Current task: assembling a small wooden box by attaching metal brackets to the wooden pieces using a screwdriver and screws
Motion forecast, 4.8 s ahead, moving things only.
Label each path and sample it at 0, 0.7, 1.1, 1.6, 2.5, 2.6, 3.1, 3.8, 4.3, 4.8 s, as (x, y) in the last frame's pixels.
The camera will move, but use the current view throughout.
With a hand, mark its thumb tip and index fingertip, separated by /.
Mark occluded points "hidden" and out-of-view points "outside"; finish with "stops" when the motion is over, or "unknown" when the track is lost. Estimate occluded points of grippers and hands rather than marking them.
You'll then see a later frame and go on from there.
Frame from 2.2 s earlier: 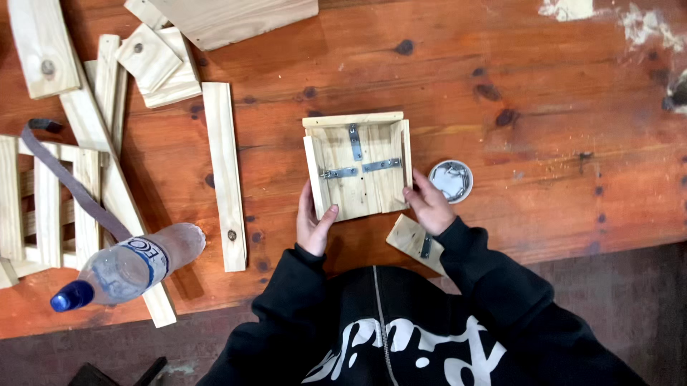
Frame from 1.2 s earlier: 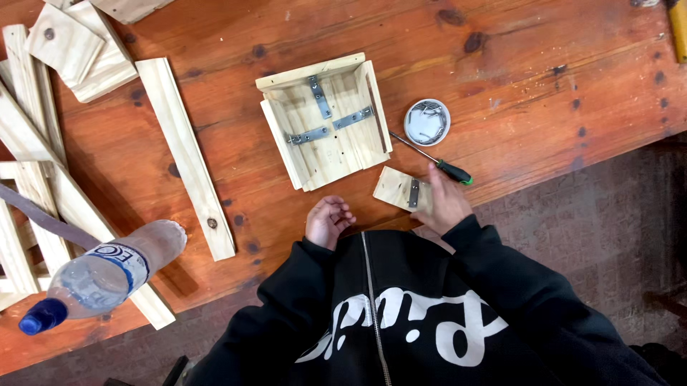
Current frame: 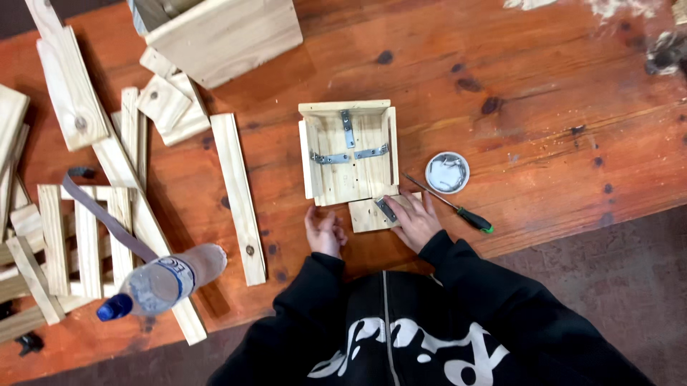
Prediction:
small wooden panel with a bracket: (383, 212) (382, 214) (380, 237) (380, 242) (388, 257) (387, 252) (386, 243) (383, 230) (381, 236) (386, 237)
left hand: (331, 213)/(317, 207) (356, 219)/(348, 205) (358, 238)/(351, 227) (353, 230)/(350, 225) (344, 250)/(347, 245) (343, 246)/(347, 242) (350, 225)/(348, 227) (374, 242)/(363, 216) (372, 248)/(362, 215) (379, 247)/(367, 216)
right hand: (392, 226)/(385, 195) (390, 228)/(383, 218) (387, 246)/(381, 232) (381, 241)/(378, 228) (400, 265)/(404, 261) (400, 259)/(404, 256) (393, 236)/(400, 237) (388, 238)/(392, 219) (385, 243)/(389, 227) (400, 221)/(400, 215)

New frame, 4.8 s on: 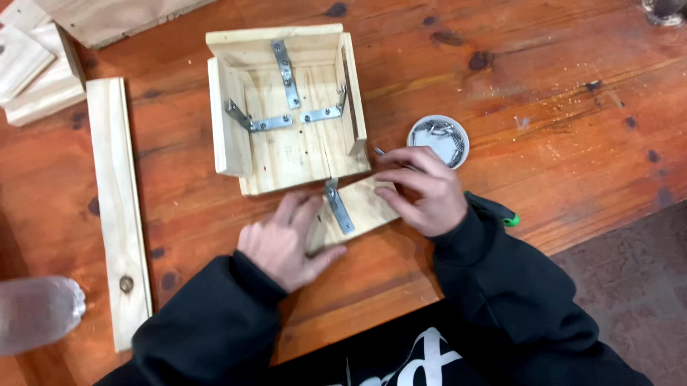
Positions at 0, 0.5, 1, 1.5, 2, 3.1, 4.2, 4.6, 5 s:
small wooden panel with a bracket: (347, 214) (351, 209) (351, 220) (361, 226) (380, 238) (380, 230) stops
round white dish of screws: (438, 142) (438, 142) (438, 142) (438, 142) (438, 142) (438, 142) (438, 142) (438, 142) (453, 155)
left hand: (342, 250)/(319, 200) (340, 237)/(319, 208) (337, 257)/(330, 209) (353, 275)/(342, 227) (373, 293)/(370, 250) (370, 286)/(375, 241) stops
right hand: (373, 190)/(370, 180) (469, 117)/(467, 112) (435, 141)/(436, 136) (465, 144)/(460, 135) (450, 143)/(448, 141) (455, 146)/(452, 142) (452, 156)/(446, 150) (451, 160)/(447, 154) (443, 167)/(438, 162)

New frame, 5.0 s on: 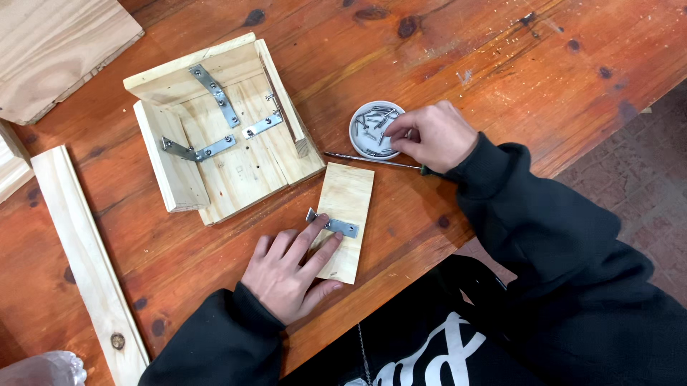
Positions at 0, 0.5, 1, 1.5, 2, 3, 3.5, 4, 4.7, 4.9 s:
small wooden panel with a bracket: (341, 223) (342, 223) (342, 222) (341, 222) (338, 219) (333, 217) stops
green and black screwdriver: (422, 169) (422, 169) (422, 169) (422, 169) (422, 169) (422, 169) (422, 169) (422, 169) (404, 175) (397, 167)
round white dish of screws: (379, 131) (379, 132) (377, 132) (374, 133) (347, 136) stops
small metal screw: hidden hidden hidden hidden (364, 178) (344, 214) (334, 232) (334, 233) (327, 235) (327, 235)
left hand: (344, 280)/(339, 235) (344, 279)/(338, 235) (343, 279)/(337, 234) (342, 278)/(337, 234) (343, 280)/(338, 232) (346, 281)/(337, 225) (336, 277)/(327, 225) (325, 266)/(322, 233) (311, 257)/(318, 229) (313, 250)/(317, 231)
right hand: (394, 143)/(388, 139) (380, 138)/(381, 139) (381, 147)/(377, 143) (374, 149)/(371, 150) (363, 177)/(360, 175) (351, 231)/(345, 230) (333, 237)/(332, 231) (328, 242)/(329, 228) (431, 190)/(431, 159) (432, 176)/(435, 157)

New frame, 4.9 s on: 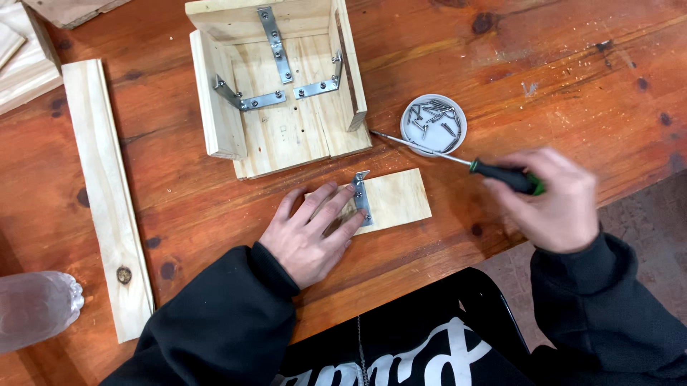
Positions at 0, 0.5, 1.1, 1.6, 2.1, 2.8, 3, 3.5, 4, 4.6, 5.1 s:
green and black screwdriver: (473, 166) (518, 170) (455, 186) (417, 203) (410, 190) (394, 193) (400, 203) (397, 213) (405, 212) (402, 205) (410, 209)
right hand: (485, 183)/(493, 165) (554, 162)/(635, 123) (507, 187)/(552, 125) (402, 217)/(460, 181) (392, 210)/(458, 153) (403, 205)/(425, 166) (376, 247)/(437, 184) (400, 235)/(431, 195) (396, 232)/(436, 209) (413, 230)/(436, 195) (419, 222)/(445, 190)

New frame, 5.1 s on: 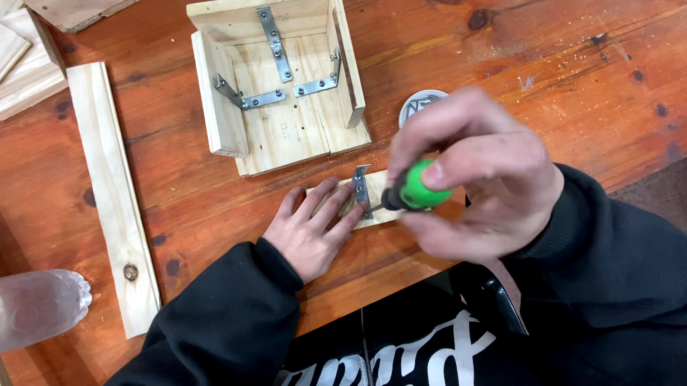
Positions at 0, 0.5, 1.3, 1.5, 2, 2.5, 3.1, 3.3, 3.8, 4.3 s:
green and black screwdriver: (404, 194) (397, 186) (405, 176) (400, 185) (410, 175) (420, 154) (413, 162) (415, 160) (399, 184) (420, 193)
right hand: (414, 210)/(437, 176) (384, 218)/(421, 167) (383, 214)/(432, 176) (400, 211)/(423, 175) (406, 205)/(428, 174) (392, 193)/(433, 115) (383, 186)/(421, 131) (400, 197)/(412, 149) (389, 207)/(398, 158) (390, 192)/(430, 132)

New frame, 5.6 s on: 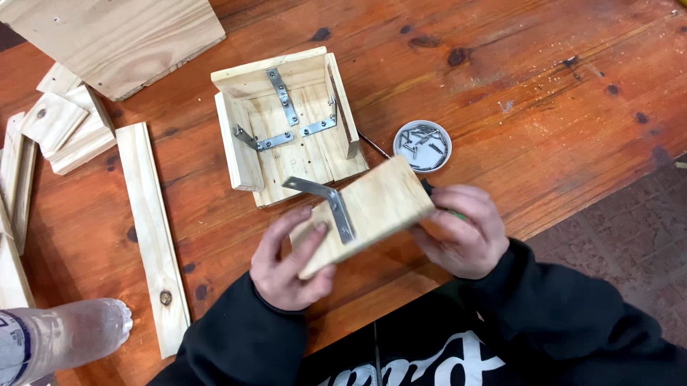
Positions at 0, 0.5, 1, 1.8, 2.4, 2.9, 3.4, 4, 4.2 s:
open wooden box with metal brackets: (289, 125) (289, 125) (286, 126) (279, 151) (300, 197) (305, 193) (307, 196) (353, 228) (354, 227)
small wooden panel with a bracket: (360, 214) (334, 225) (359, 214) (387, 217) (385, 222) (370, 224) (367, 215) (410, 186) (414, 185)
left hand: (335, 266)/(329, 231) (320, 229)/(323, 218) (308, 227)/(305, 190) (348, 223)/(316, 196) (410, 299)/(379, 276) (190, 155)/(214, 148) (200, 168)/(244, 167) (274, 215)/(274, 191) (282, 221)/(278, 205)
right hand: (402, 216)/(428, 201) (356, 207)/(338, 203) (381, 211)/(368, 197) (404, 217)/(389, 203) (416, 205)/(398, 197) (383, 209)/(363, 212) (389, 232)/(385, 187) (412, 220)/(409, 163) (422, 211)/(418, 154)

